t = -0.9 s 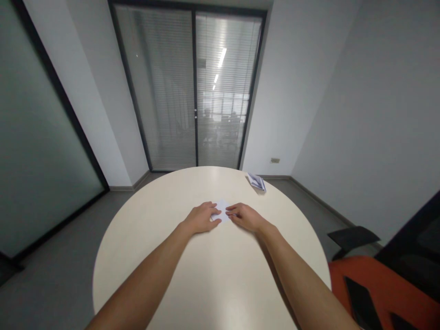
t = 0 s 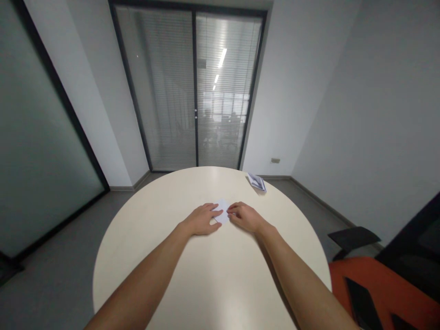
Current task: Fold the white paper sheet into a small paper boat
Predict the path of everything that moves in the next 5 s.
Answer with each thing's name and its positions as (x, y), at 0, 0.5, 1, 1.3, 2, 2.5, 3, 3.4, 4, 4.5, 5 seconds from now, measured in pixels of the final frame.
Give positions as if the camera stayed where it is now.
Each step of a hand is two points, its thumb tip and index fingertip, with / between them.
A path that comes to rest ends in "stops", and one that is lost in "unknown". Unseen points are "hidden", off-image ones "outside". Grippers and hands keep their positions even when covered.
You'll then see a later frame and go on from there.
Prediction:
white folded paper sheet: (222, 213) (224, 213) (223, 211) (223, 211) (223, 213) (224, 216) (225, 216) (225, 216) (225, 218) (226, 219) (227, 221)
left hand: (220, 225)/(223, 212) (221, 224)/(223, 213) (220, 219)/(222, 213) (220, 218)/(221, 213) (216, 211)/(218, 213) (215, 210)/(219, 206) (213, 212)/(222, 204) (215, 214)/(223, 210) (217, 215)/(224, 213) (217, 218)/(225, 217) (221, 220)/(224, 220)
right hand: (230, 216)/(226, 215) (234, 215)/(229, 216) (226, 224)/(224, 216) (226, 225)/(224, 216) (230, 212)/(229, 215) (231, 208)/(231, 211) (231, 208)/(230, 208) (231, 210)/(228, 205) (230, 212)/(226, 209) (235, 213)/(230, 212) (235, 214)/(229, 214)

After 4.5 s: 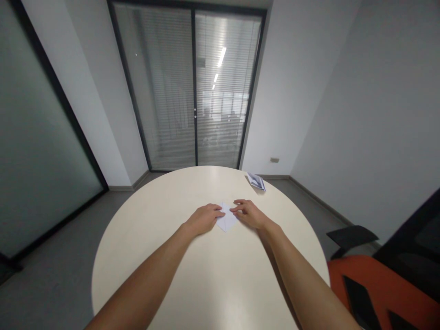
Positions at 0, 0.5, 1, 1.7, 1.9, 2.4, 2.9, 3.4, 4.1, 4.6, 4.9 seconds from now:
white folded paper sheet: (225, 218) (227, 220) (226, 220) (224, 218) (225, 219) (228, 226) (228, 227) (226, 229) (221, 231) (220, 228) (222, 225)
right hand: (235, 212)/(230, 211) (235, 214)/(229, 213) (230, 215)/(225, 214) (236, 211)/(231, 209) (234, 211)/(231, 209) (233, 212)/(233, 213) (233, 210)/(234, 212) (230, 212)/(237, 217) (227, 215)/(231, 216) (225, 215)/(229, 218) (226, 211)/(228, 215)

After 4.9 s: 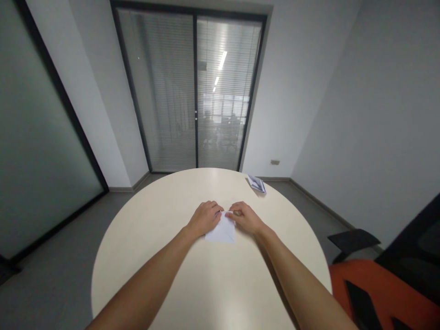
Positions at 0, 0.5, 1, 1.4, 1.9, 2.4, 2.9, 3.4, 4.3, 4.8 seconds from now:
white folded paper sheet: (222, 227) (225, 213) (227, 203) (224, 208) (222, 212) stops
left hand: (220, 214)/(223, 213) (214, 204)/(216, 204) (213, 203)/(215, 199) (211, 208)/(216, 209) (208, 213)/(214, 215) (214, 214)/(216, 215) (216, 213)/(221, 212) (215, 211)/(217, 207) (214, 214)/(219, 212) (219, 216)/(220, 216)
right hand: (226, 214)/(228, 217) (229, 214)/(228, 201) (232, 211)/(232, 197) (239, 213)/(228, 208) (233, 218)/(225, 213) (230, 217)/(223, 214) (230, 214)/(227, 214) (233, 210)/(230, 209) (231, 215)/(225, 212) (225, 220)/(218, 211)

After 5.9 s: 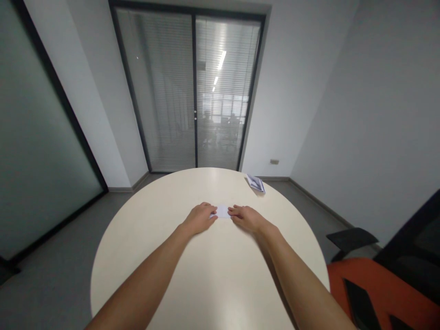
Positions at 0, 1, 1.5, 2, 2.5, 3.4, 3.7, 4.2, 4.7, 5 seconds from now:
left hand: (216, 216)/(217, 212) (211, 213)/(212, 214) (210, 211)/(211, 213) (212, 212)/(213, 213) (211, 208)/(212, 210) (215, 207)/(217, 205) (216, 210)/(218, 210) (219, 216)/(218, 213) (221, 219)/(222, 217) (218, 214)/(221, 215)
right hand: (233, 218)/(226, 216) (240, 214)/(236, 215) (237, 215)/(236, 216) (234, 212)/(233, 209) (237, 205)/(233, 204) (228, 212)/(224, 208) (226, 219)/(221, 216) (226, 219)/(220, 214) (225, 222)/(217, 211) (224, 222)/(220, 220)

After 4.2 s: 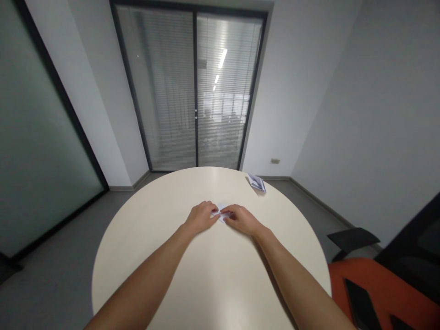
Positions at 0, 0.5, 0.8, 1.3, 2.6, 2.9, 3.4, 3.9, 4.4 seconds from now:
left hand: (218, 216)/(217, 213) (221, 218)/(222, 216) (218, 214)/(220, 214) (220, 221)/(221, 217) (215, 215)/(217, 214) (215, 215)/(218, 208) (216, 207)/(218, 201) (219, 203)/(221, 202) (219, 202)/(222, 203)
right hand: (226, 219)/(220, 214) (224, 222)/(216, 211) (223, 222)/(219, 220) (226, 220)/(222, 215) (227, 220)/(225, 215) (228, 220)/(225, 212) (229, 209)/(225, 200) (228, 205)/(227, 203) (229, 202)/(227, 202)

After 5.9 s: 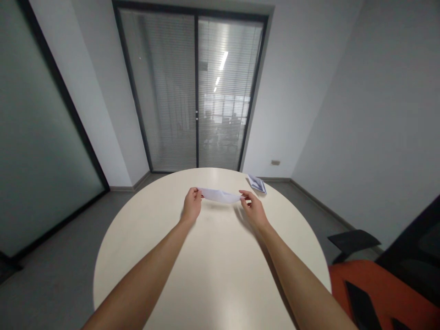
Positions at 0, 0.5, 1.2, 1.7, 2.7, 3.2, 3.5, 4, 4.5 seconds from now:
white folded paper sheet: (221, 196) (225, 203) (224, 210) stops
left hand: (201, 189)/(202, 192) (211, 195)/(213, 195) (222, 208)/(223, 207) (217, 211)/(218, 211) (221, 218)/(221, 207) (218, 213)/(219, 208) (219, 213)/(219, 210) stops
right hand: (242, 198)/(239, 192) (226, 214)/(229, 194) (227, 211)/(226, 207) (228, 212)/(223, 205) (225, 216)/(224, 207) (227, 216)/(225, 206) (227, 215)/(225, 207) (228, 211)/(226, 210) (229, 212)/(226, 212)

